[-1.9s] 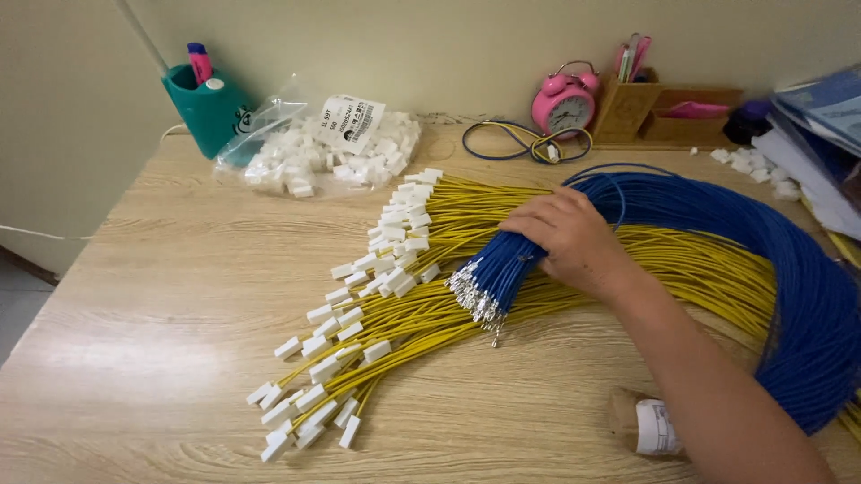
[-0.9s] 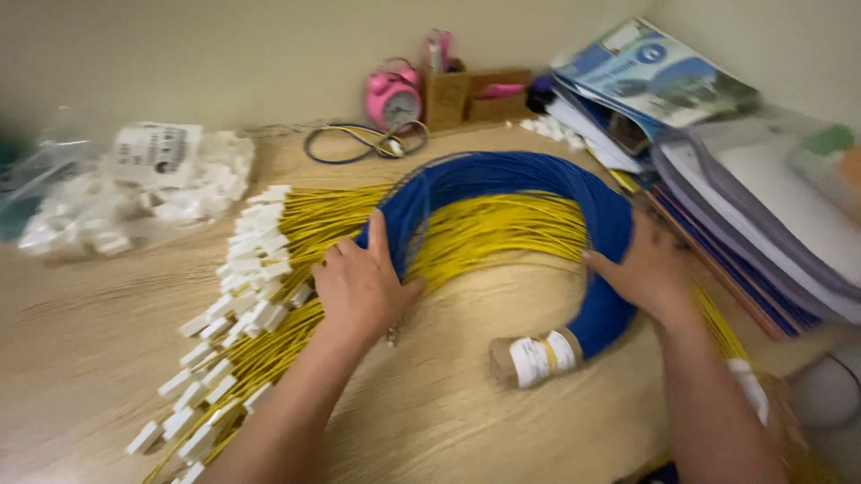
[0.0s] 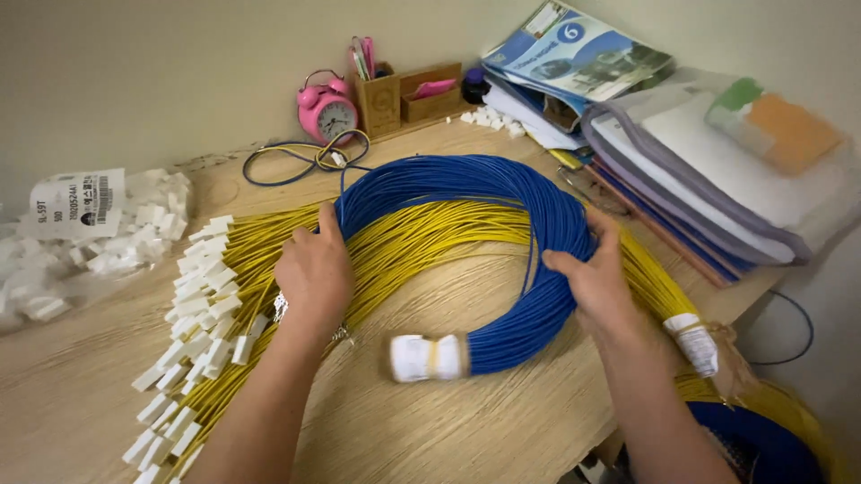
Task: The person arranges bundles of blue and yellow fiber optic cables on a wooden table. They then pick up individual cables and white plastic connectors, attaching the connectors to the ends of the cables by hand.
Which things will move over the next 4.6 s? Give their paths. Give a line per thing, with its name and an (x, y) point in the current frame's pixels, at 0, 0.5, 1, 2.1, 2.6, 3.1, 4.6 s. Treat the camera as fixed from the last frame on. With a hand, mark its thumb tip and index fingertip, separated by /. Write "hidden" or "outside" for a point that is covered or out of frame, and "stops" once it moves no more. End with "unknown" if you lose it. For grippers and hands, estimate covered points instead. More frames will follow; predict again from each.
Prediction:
bundle of blue cables: (518, 186) (512, 201) (509, 210) (520, 211) (485, 210) (454, 268) (383, 292)
bundle of yellow cables with white connectors: (464, 223) (464, 223) (459, 226) (520, 185) (475, 193) (417, 233) (373, 348)
left hand: (329, 259)/(319, 209) (307, 235)/(312, 189) (326, 255)/(296, 218) (455, 230)/(436, 177) (453, 239)/(445, 192) (457, 275)/(453, 252) (200, 400)/(194, 359)
right hand: (534, 254)/(586, 215) (550, 270)/(595, 239) (604, 302)/(612, 271) (566, 377)/(592, 318) unknown

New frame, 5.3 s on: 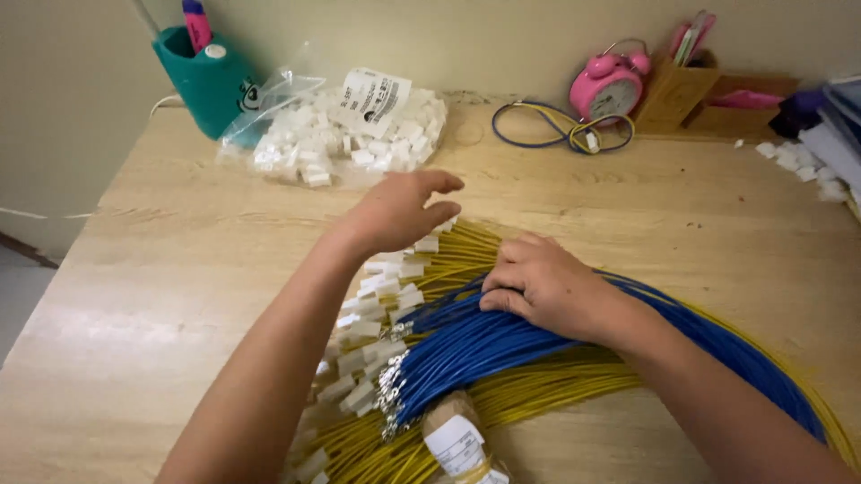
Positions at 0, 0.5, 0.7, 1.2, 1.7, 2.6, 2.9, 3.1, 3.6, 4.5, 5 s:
single blue cable with metal terminal: hidden (532, 155) (526, 153) (521, 162) (540, 160) (507, 193) (528, 172) (517, 183) (505, 194) stops
single blue cable with metal terminal: hidden (529, 158) (523, 157) (518, 167) (529, 193) (518, 230) (527, 211) (504, 215) (496, 230) (503, 217) (500, 223)
single blue cable with metal terminal: hidden hidden hidden hidden hidden (499, 248) (518, 220) (522, 219) (515, 231) (509, 229) (507, 230)
left hand: (454, 206)/(458, 185) (479, 113)/(497, 110) (468, 136)/(483, 124) (474, 162)/(477, 145) (486, 191)/(494, 165) (461, 187)/(472, 177) (464, 172)/(476, 169) (461, 170)/(473, 171) (462, 163)/(467, 176) (462, 159)/(468, 188) (470, 166)/(471, 194)
right hand: (478, 299)/(487, 295) (554, 167)/(544, 174) (552, 170)/(546, 177) (522, 166)/(520, 145) (542, 156)/(536, 165) (509, 192)/(506, 193) (525, 170)/(521, 169) (515, 179)/(512, 175) (510, 196)/(509, 194) (509, 193)/(511, 198) (511, 192)/(513, 204)

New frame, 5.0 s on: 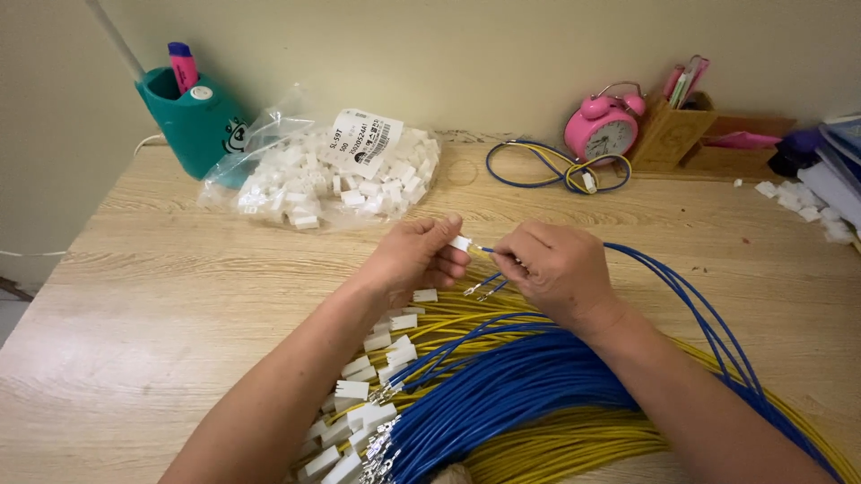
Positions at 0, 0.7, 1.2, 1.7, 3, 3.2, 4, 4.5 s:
single blue cable with metal terminal: (494, 251) (493, 247) (491, 246) (486, 233) (510, 212) stops
single blue cable with metal terminal: (492, 278) (491, 276) (491, 271) (489, 253) (505, 218) (507, 221) (501, 221) (494, 234)
single blue cable with metal terminal: (500, 286) (493, 283) (493, 281) hidden (507, 224) (507, 225) (504, 230) (497, 238)
single yellow cable with white connector: (476, 250) (481, 249) (483, 250) (473, 239) (501, 212) (500, 213) stops
left hand: (460, 215)/(462, 243) (469, 232)/(466, 244) (475, 231)/(472, 240) (458, 218)/(455, 229) (449, 286)/(455, 274) (454, 284)/(455, 278) (440, 280)/(437, 279) (459, 297)/(462, 293)
right hand: (503, 246)/(506, 259) (497, 248)/(499, 252) (497, 243)/(493, 244) (489, 253)/(492, 247) (523, 230)/(519, 223) (519, 224)/(519, 228) (514, 221)/(511, 236) (503, 238)/(505, 242)

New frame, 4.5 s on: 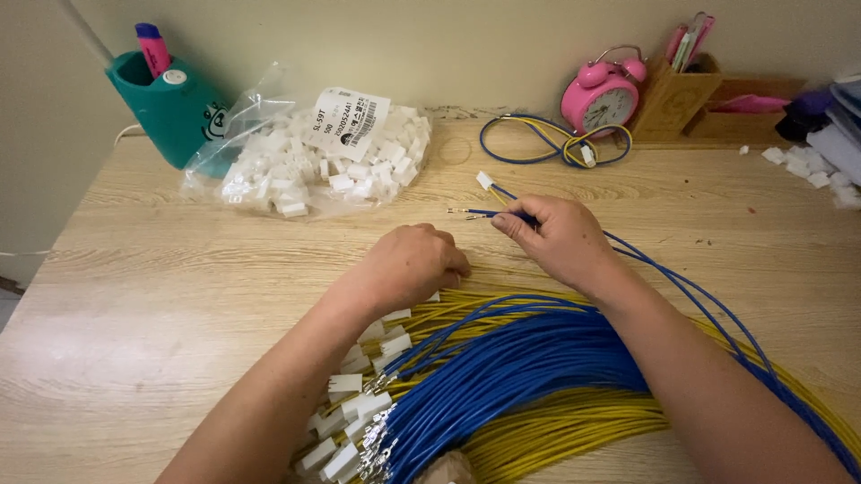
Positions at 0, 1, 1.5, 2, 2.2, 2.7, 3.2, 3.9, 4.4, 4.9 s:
single blue cable with metal terminal: (494, 216) (505, 212) (514, 212) (512, 210) (494, 200) (510, 209) (507, 204) (517, 212) (519, 215) (505, 229)
single yellow cable with white connector: (464, 284) (477, 219) (482, 217) (482, 218) (482, 220) (482, 221) stops
left hand: (456, 279)/(459, 275) (456, 219)/(463, 203) (458, 204)/(467, 202) (458, 212)/(462, 201) (458, 218)/(460, 201) (457, 221)/(464, 199) (460, 223)/(467, 203) stops

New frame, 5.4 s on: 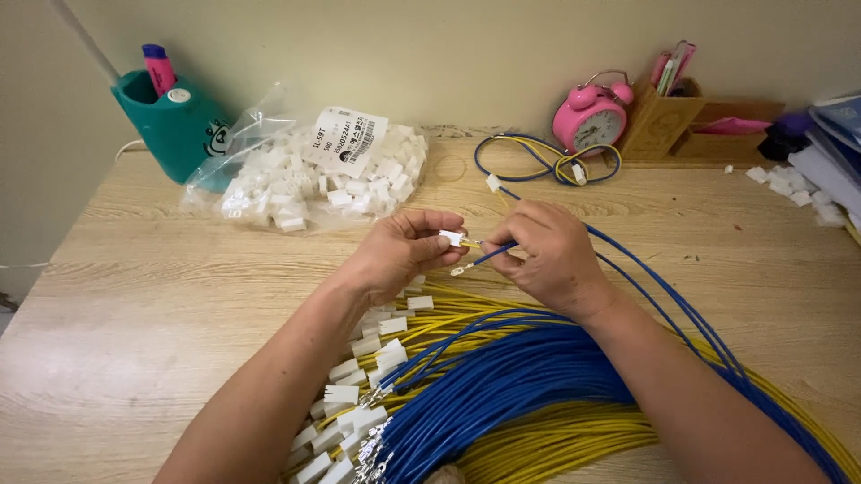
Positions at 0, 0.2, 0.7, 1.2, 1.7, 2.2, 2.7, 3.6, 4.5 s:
single blue cable with metal terminal: (513, 195) (511, 198) (506, 206) (508, 205) (504, 206) (504, 206) (507, 202) (545, 202) (545, 202)
single blue cable with metal terminal: (488, 243) (488, 244) (505, 243) (502, 242) (496, 242) (493, 240) (490, 244) (506, 235) (522, 242)
single blue cable with metal terminal: (495, 253) (496, 252) (519, 241) (516, 240) (510, 242) (499, 236) hidden hidden hidden
single yellow cable with white connector: (503, 199) (504, 202) (502, 206) (502, 205) (500, 206) (499, 207) (499, 203) (531, 220) (531, 220)
single yellow cable with white connector: (472, 245) (474, 246) (473, 242) (475, 246) (477, 249) (476, 247) (483, 255) (499, 249) (511, 255)
right hand: (493, 234)/(495, 246) (491, 239)/(496, 249) (496, 246)/(499, 245) (495, 243)/(497, 242) (490, 248)/(492, 244) (489, 243)/(488, 238) (499, 218)/(497, 227) (531, 175)/(531, 168) (585, 174)/(585, 165)

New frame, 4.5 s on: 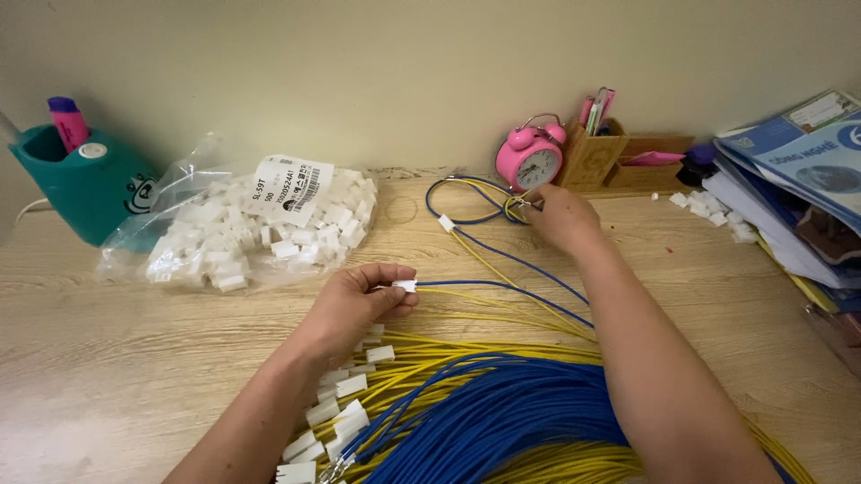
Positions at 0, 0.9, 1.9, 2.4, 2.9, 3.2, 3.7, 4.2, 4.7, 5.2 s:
single blue cable with metal terminal: (478, 282) (475, 280) (454, 275) (441, 285) (441, 289) (443, 291) (442, 290) (441, 286) (445, 294) (444, 286)
single yellow cable with white connector: (468, 297) (466, 296) (451, 289) (438, 289) (437, 299) (437, 298) (439, 296) (438, 292) (441, 301) (436, 293)
looped blue and yellow cable pair: (498, 203) (493, 202) (474, 277) (456, 301) (455, 303) (453, 301) (458, 294) (454, 299) (455, 299) (444, 295)
left hand: (400, 294)/(412, 275) (401, 292)/(413, 275) (397, 281)/(405, 265) (393, 276)/(394, 250) (397, 272)/(391, 254) (399, 273)/(389, 255) (395, 264)/(388, 252) (390, 264)/(382, 252) (392, 265)/(380, 251) (384, 260)/(374, 247)
right hand: (531, 210)/(529, 201) (531, 220)/(511, 214) (436, 221)/(435, 222) (405, 252)/(420, 257) (395, 265)/(414, 265) (402, 269)/(410, 262) (421, 280)/(419, 283) (418, 277)/(418, 276) (412, 283)/(412, 288) (417, 250)/(417, 244)

